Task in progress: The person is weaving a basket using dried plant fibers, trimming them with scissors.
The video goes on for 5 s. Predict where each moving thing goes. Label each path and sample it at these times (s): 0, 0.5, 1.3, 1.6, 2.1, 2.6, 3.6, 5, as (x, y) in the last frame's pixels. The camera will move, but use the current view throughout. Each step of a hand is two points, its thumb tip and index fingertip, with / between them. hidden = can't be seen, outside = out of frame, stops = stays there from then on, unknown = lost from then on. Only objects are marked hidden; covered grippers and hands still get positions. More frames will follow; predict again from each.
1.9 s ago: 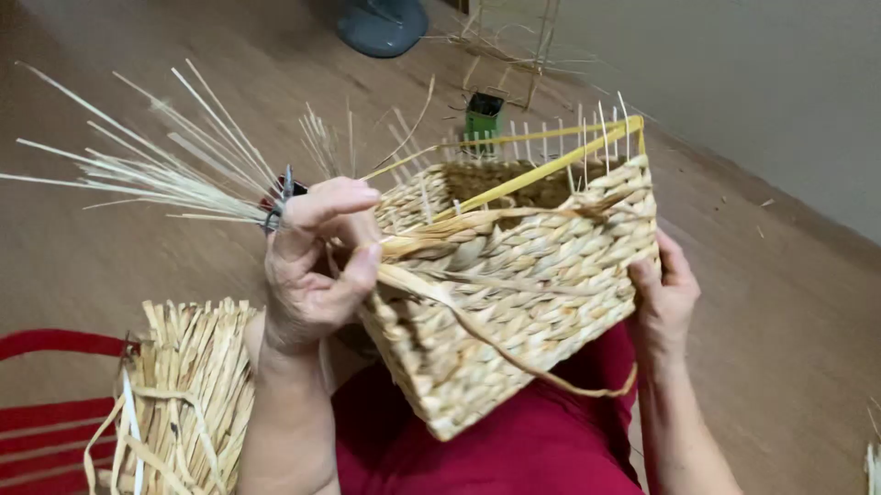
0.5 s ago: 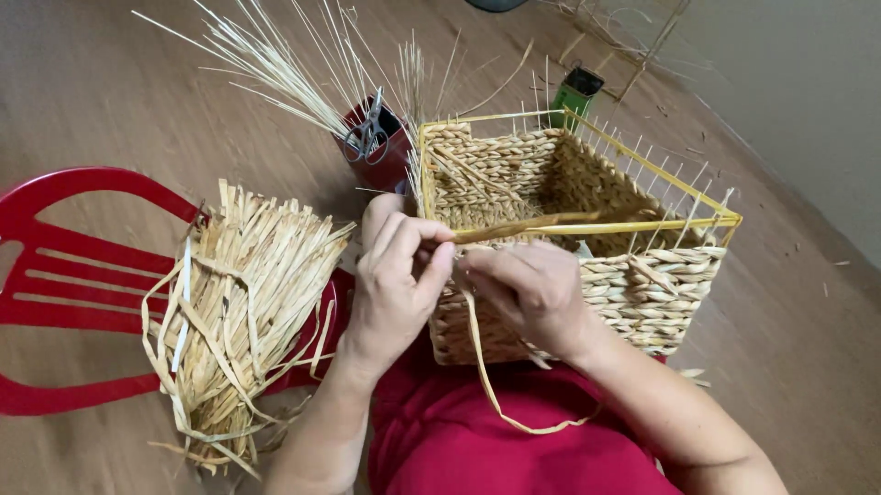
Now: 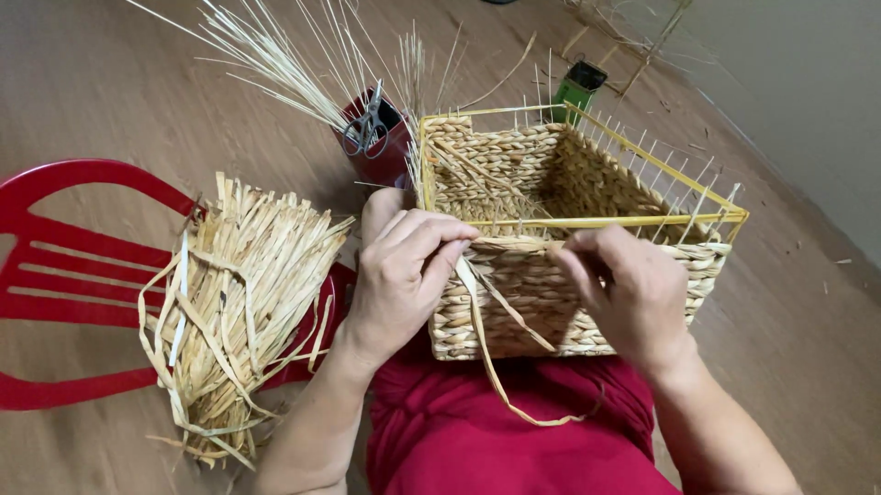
woven basket with yellow frame: (571, 237) (572, 232) (573, 230) (566, 233) (568, 230) (567, 232) (563, 231) (555, 228)
dried fiber weaving strand: (482, 337) (514, 250) (601, 269) (529, 249) (509, 279) (497, 282) (511, 259) (528, 267)
left hand: (464, 241)/(467, 233) (489, 263)/(488, 247) (481, 238)/(496, 225) (497, 249)/(509, 231) (482, 253)/(495, 241) (472, 252)/(483, 236) (493, 239)/(490, 231) (452, 246)/(442, 228)
right hand: (554, 255)/(579, 247) (540, 272)/(537, 249) (517, 286)/(506, 265) (534, 270)/(548, 248) (521, 314)/(534, 296) (518, 323)/(526, 325) (537, 282)/(536, 262) (602, 259)/(608, 251)

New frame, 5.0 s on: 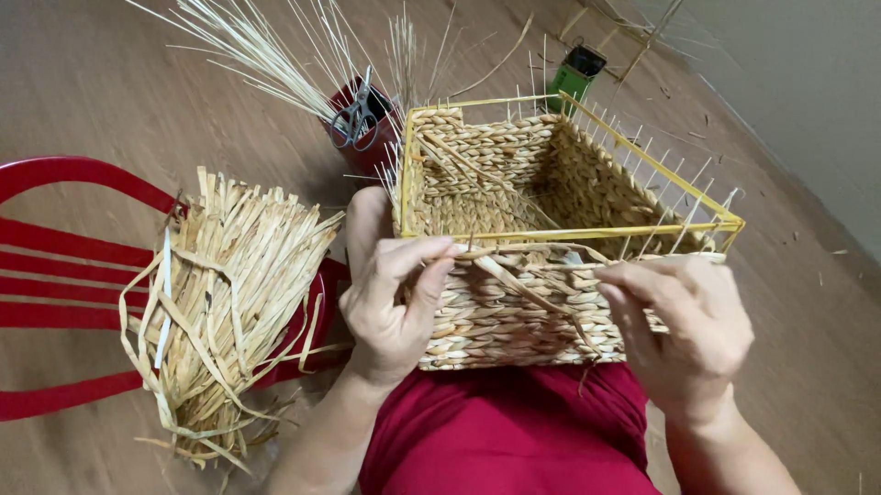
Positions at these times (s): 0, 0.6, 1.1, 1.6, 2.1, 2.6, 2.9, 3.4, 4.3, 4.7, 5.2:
woven basket with yellow frame: (557, 237) (549, 241) (549, 259) (539, 242) (539, 242) (539, 242) (539, 242) (543, 246) stops
metal scissors with gray handles: (355, 111) (355, 111) (355, 111) (336, 124) (110, 90) (527, 302) (624, 262) (775, 302) (589, 325) (575, 327) (572, 330)
dried fiber weaving strand: (530, 286) (510, 289) (486, 296) (486, 296) (486, 296) (486, 296) (486, 296) (536, 313) (525, 311) (516, 311) (511, 301)
left hand: (450, 256)/(439, 238) (373, 268)/(374, 247) (338, 169)/(334, 176) (334, 158)/(337, 161) (176, 238)/(179, 235) (479, 433)/(454, 405) (571, 401)/(538, 382) (515, 290)/(512, 271) (510, 266)/(516, 255) (506, 265)/(506, 257) (499, 292)/(500, 265)
right hand: (606, 271)/(613, 264) (627, 277)/(625, 271) (703, 330)/(697, 319) (746, 370)/(724, 354) (712, 359)/(707, 349) (534, 394)/(549, 321) (590, 335)/(635, 280) (695, 354)/(769, 313) (595, 366)/(601, 301) (593, 358)/(586, 307) (576, 367)/(586, 302)

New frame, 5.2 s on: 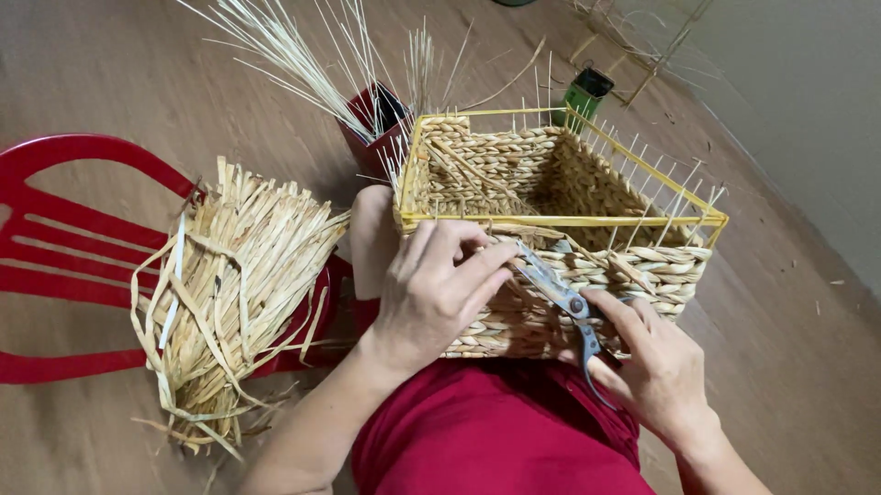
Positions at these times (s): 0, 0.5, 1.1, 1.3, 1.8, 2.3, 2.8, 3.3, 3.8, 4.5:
woven basket with yellow frame: (553, 237) (554, 236) (556, 236) (554, 236) (551, 242) (550, 229) (533, 240) (545, 245) (540, 235) (554, 231)
metal scissors with gray handles: (575, 305) (550, 302) (544, 300) (604, 310) (628, 229) (577, 209) (420, 357) (216, 269) (219, 283) (230, 270)
dried fiber weaving strand: (518, 286) (503, 270) (502, 280) (512, 277) (509, 277) (515, 263) (504, 275) (504, 275) (498, 269) (505, 275)
left hand: (507, 272)/(509, 244) (486, 251)/(491, 235) (488, 254)/(491, 243) (383, 244)/(379, 242) (465, 262)/(476, 234) (447, 252)/(474, 220) (450, 384)/(459, 312) (228, 263)/(228, 255) (207, 268)/(169, 257) (492, 226)/(496, 205)
right hand: (577, 354)/(590, 290) (550, 350)/(565, 287) (550, 345)/(555, 288) (580, 344)/(606, 287) (614, 251)/(652, 207) (606, 263)/(609, 211) (462, 391)/(451, 334) (543, 352)/(531, 326) (540, 290)/(544, 269) (534, 321)/(533, 291)

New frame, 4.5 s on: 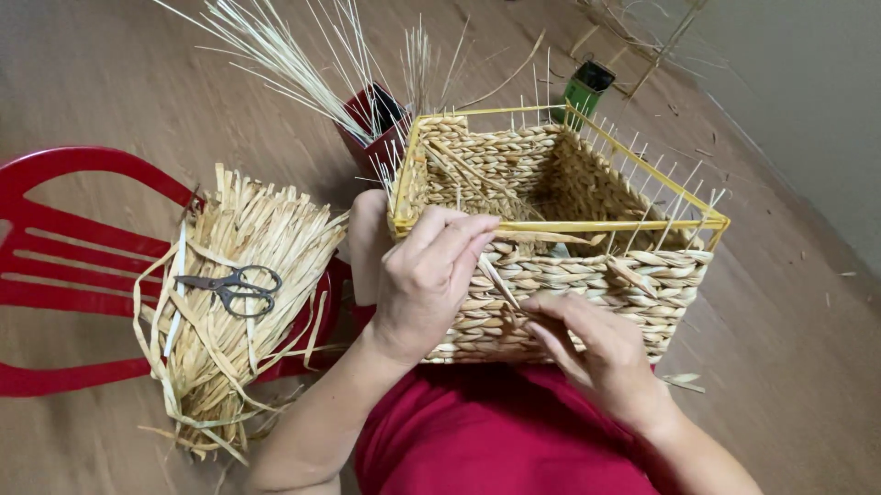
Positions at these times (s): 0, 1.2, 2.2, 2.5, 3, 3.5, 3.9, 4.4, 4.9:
dried fiber weaving strand: (501, 285) (510, 263) (534, 195) (518, 217) (539, 248) (528, 244) (562, 256) (618, 250) (642, 252)
left hand: (488, 234)/(491, 214) (483, 271)/(491, 258) (496, 273)/(484, 234) (491, 245)/(480, 221) (480, 231)/(497, 171) (513, 206)/(522, 203) (457, 206)/(444, 161) (532, 269)/(550, 250) (465, 242)/(463, 216)
right hand: (533, 328)/(531, 299) (509, 242)/(506, 228) (592, 95)/(597, 97) (537, 184)/(498, 163) (583, 232)/(551, 235) (576, 251)/(561, 226) (622, 293)/(613, 285) (716, 270)/(708, 263) (758, 316)/(775, 288)

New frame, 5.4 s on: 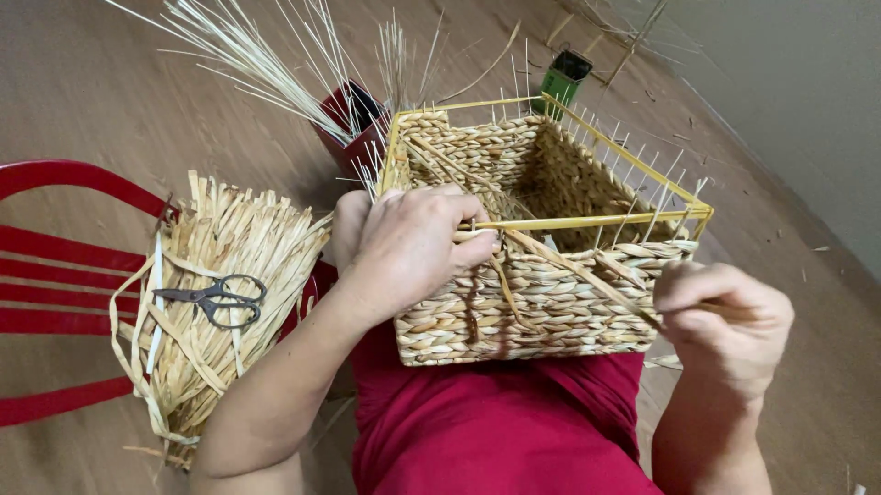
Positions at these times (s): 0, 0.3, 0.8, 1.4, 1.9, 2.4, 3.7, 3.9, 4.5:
dried fiber weaving strand: (585, 275) (546, 260) (527, 264) (528, 259) (525, 256) (504, 231) (419, 197) stops
left hand: (492, 241)/(471, 225) (482, 245)/(471, 228) (475, 241)/(468, 224) (470, 199)/(485, 209) (473, 244)/(474, 233) (460, 223)/(487, 227) (356, 122)/(353, 104) (352, 115)/(350, 90) (456, 276)/(475, 251)
right hand: (686, 316)/(676, 299) (573, 298)/(586, 295) (555, 298)/(570, 292) (553, 291)/(568, 277) (556, 282)/(575, 287) (520, 230)/(528, 214) (534, 250)/(549, 236) (522, 241)/(536, 215) (507, 237)/(476, 204)

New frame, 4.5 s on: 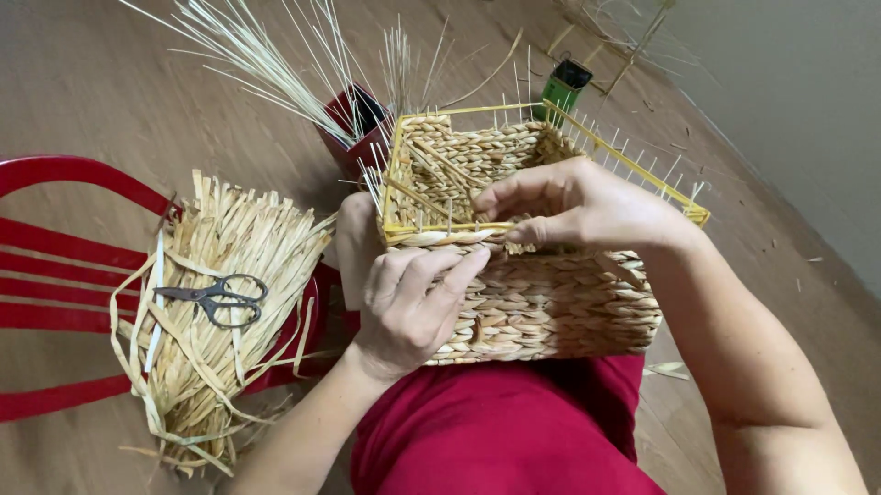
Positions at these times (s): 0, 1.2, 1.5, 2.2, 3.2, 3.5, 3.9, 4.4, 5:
dried fiber weaving strand: (424, 201) (421, 203) (417, 198) (454, 220) (480, 235) (473, 236) (461, 235) (472, 239) (456, 223)
left hand: (461, 275)/(482, 250) (479, 254)/(475, 237) (484, 240)/(474, 238) (463, 247)/(436, 175) (461, 240)/(451, 226) (451, 246)/(449, 223) (439, 208)/(464, 217) (447, 218)/(464, 227) (427, 218)/(420, 217)
right hand: (512, 237)/(482, 204) (487, 227)/(476, 224) (491, 226)/(474, 223) (522, 267)/(524, 254) (496, 260)/(501, 249) (491, 255)/(504, 252) (471, 242)/(486, 244) (492, 252)/(492, 230) (575, 184)/(572, 168)

